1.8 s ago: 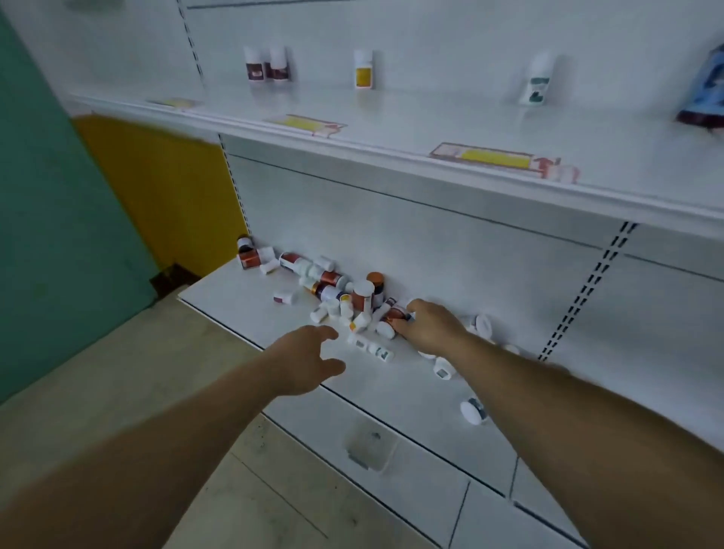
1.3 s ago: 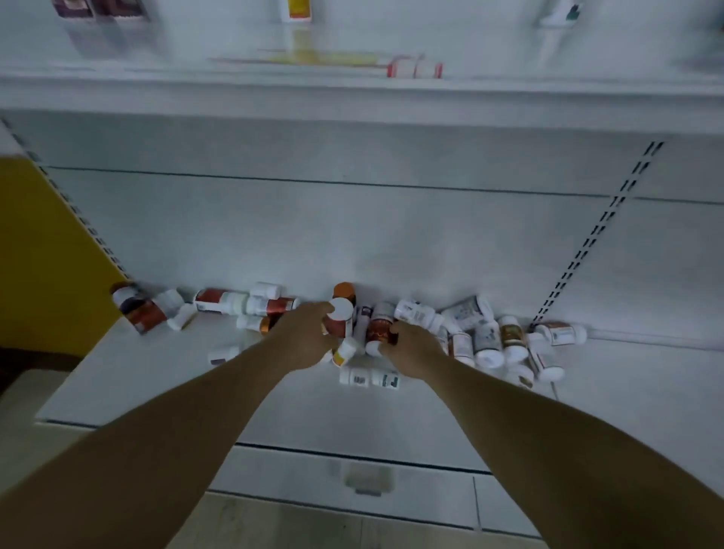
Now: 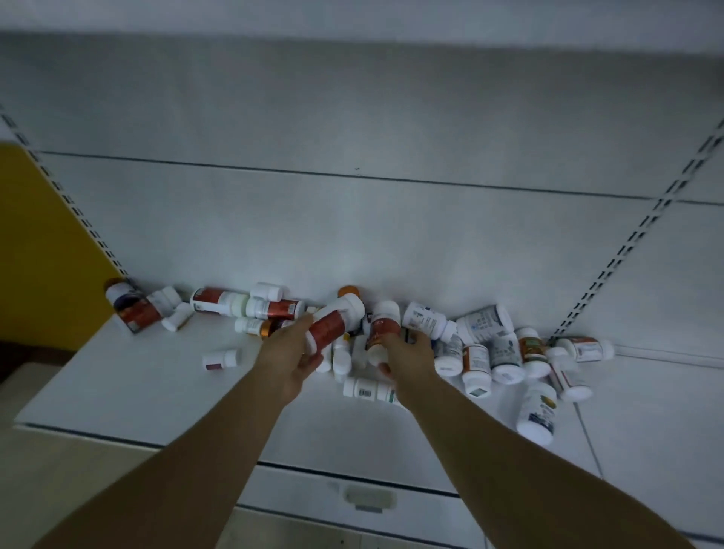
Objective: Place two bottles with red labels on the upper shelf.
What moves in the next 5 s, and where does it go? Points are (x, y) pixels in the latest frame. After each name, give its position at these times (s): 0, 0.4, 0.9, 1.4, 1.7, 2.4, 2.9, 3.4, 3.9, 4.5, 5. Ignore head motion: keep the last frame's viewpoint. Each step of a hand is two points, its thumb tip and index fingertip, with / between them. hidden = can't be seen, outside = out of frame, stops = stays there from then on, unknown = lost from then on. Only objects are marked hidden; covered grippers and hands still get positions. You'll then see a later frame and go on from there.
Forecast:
white bottle with red label: (334, 324) (351, 375) hidden hidden hidden hidden hidden hidden hidden hidden hidden
white bottle with red label: (382, 332) (443, 387) hidden hidden hidden hidden hidden hidden hidden hidden hidden
left hand: (313, 316)/(312, 318) (327, 403)/(347, 383) unknown
right hand: (384, 332)/(395, 329) (464, 424)/(429, 380) unknown

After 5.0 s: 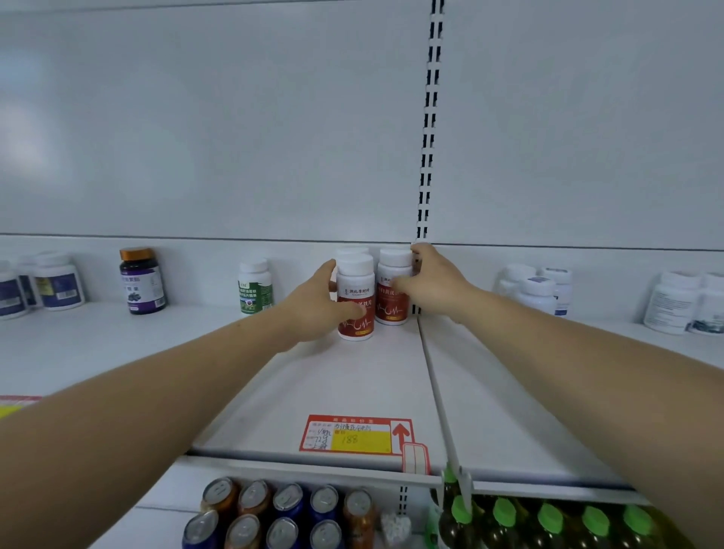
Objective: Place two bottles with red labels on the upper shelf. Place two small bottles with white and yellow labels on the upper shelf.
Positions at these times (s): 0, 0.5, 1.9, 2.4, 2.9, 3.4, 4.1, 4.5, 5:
white bottle with red label: (393, 286) (382, 311) hidden hidden hidden hidden hidden hidden hidden
left hand: (361, 306)/(342, 257) (224, 327)/(220, 277) outside outside outside outside outside outside outside
right hand: (391, 279)/(406, 250) (245, 241)/(262, 214) outside outside outside outside outside outside outside

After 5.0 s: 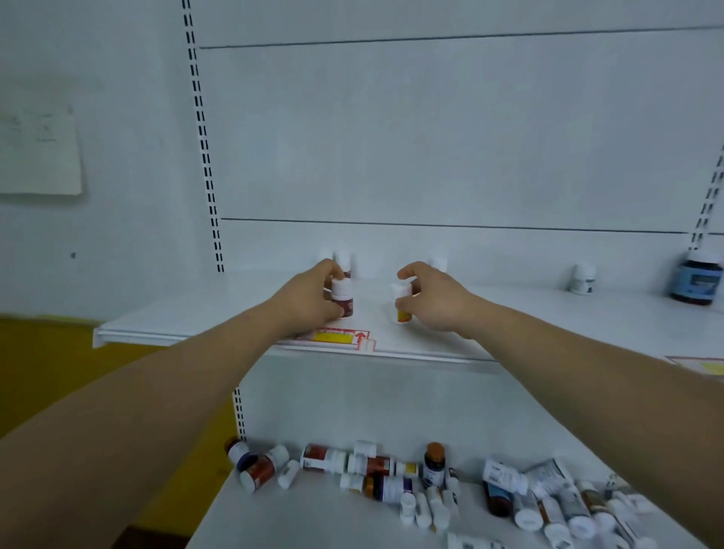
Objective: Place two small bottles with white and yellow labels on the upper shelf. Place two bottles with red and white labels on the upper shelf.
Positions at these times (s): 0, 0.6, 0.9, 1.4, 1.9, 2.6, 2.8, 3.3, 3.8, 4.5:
small white bottle with maroon label: (342, 298) (342, 271) stops
small white bottle with yellow label: (403, 301) (412, 282) (431, 281) (455, 276) (455, 271) (455, 275) (455, 275) (455, 275) hidden hidden
white bottle with red label: (264, 469) (264, 469) (264, 469) (264, 469) (264, 469) (264, 469) (264, 469) (264, 469) (264, 469) (268, 490)
left hand: (344, 310)/(344, 279) (337, 277)/(340, 257) (340, 278)/(343, 257) (424, 311)/(412, 294) (423, 310)/(410, 290) (226, 480)/(231, 405) outside/(170, 499) (228, 513)/(218, 476) (260, 497)/(252, 460) (263, 502)/(255, 486)
right hand: (396, 299)/(396, 277) (407, 279)/(414, 268) (426, 279)/(433, 270) (454, 273)/(465, 267) (451, 271)/(466, 255) (239, 341)/(269, 300) (164, 409)/(200, 356) (287, 446)/(305, 417) (276, 488)/(289, 469) (302, 477)/(300, 455)

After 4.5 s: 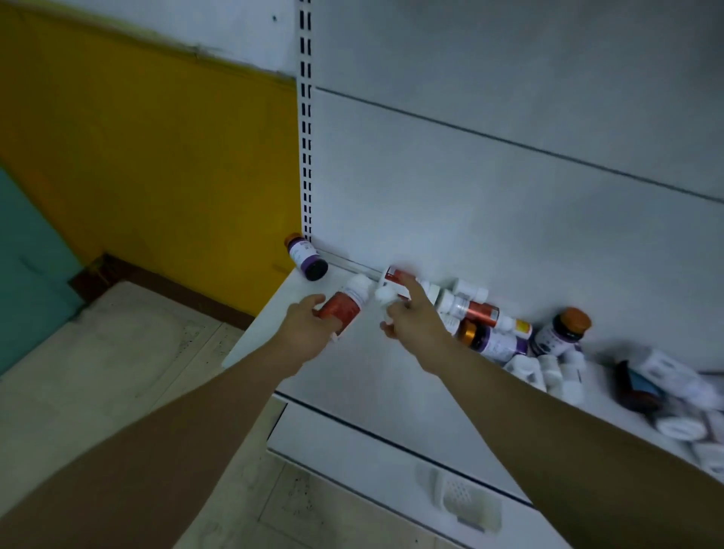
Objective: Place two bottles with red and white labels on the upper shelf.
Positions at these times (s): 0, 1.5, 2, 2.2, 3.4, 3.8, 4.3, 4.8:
white bottle with red label: (344, 306) hidden hidden hidden outside outside outside hidden
small white bottle with yellow label: (388, 298) hidden hidden hidden outside outside hidden hidden

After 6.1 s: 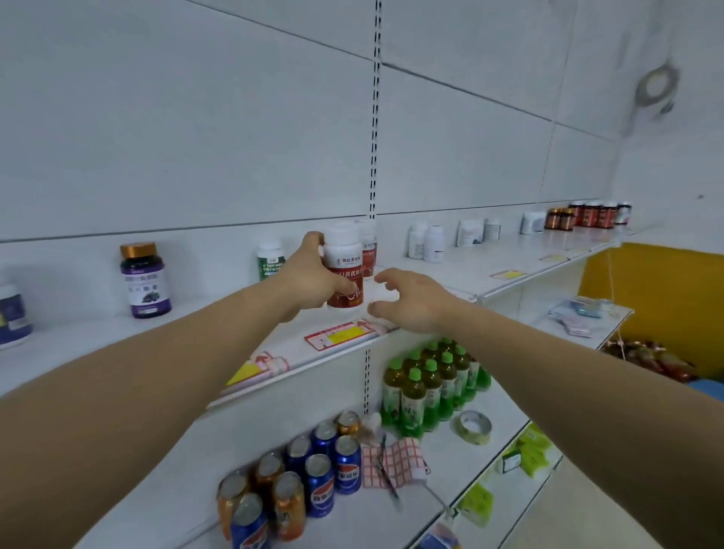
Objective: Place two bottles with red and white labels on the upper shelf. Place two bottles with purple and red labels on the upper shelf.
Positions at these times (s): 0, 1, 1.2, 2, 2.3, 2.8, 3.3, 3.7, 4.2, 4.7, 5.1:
white bottle with red label: (344, 266) (407, 253) (395, 250) (382, 248) stops
left hand: (354, 289)/(332, 243) (404, 267)/(391, 217) (393, 262)/(375, 215) (377, 258)/(359, 216) (376, 256)/(360, 216) (376, 250)/(353, 208) (242, 316)/(197, 274) unknown
right hand: (364, 303)/(372, 273) (418, 283)/(401, 270) (417, 283)/(400, 272) (417, 283)/(401, 271) (417, 283)/(402, 271) (413, 265)/(400, 248) (238, 246)/(232, 217) unknown

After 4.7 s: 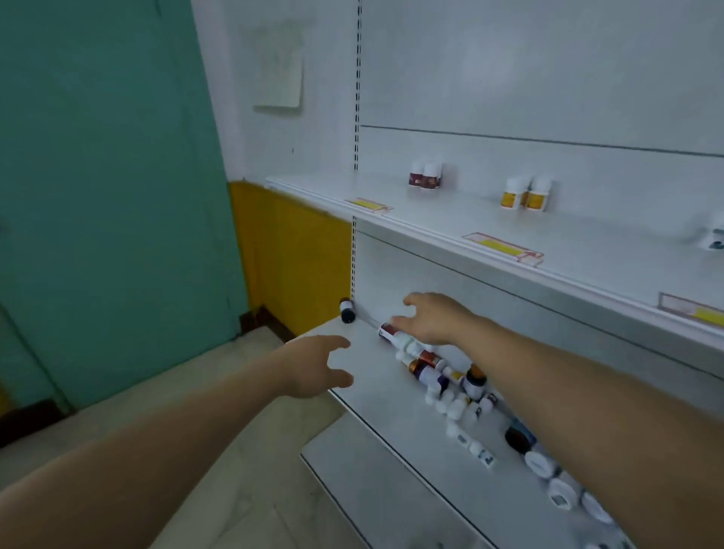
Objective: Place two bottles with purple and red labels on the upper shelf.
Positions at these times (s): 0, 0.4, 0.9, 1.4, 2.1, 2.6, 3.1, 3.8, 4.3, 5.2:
purple bottle with orange cap: (346, 310) (346, 310) (346, 310) (349, 309) (305, 285) (349, 254) outside hidden hidden hidden
white bottle with red label: (393, 335) (393, 335) (393, 335) (385, 340) (330, 306) (414, 297) hidden hidden hidden hidden
left hand: (356, 372)/(351, 336) (335, 335)/(337, 318) (340, 316)/(341, 302) (355, 326)/(353, 320) (296, 298)/(309, 277) (345, 260)/(357, 238) outside unknown
right hand: (388, 318)/(404, 298) (377, 305)/(399, 299) (371, 324)/(388, 320) (386, 344)/(392, 331) (322, 305)/(344, 293) (410, 282)/(453, 259) unknown

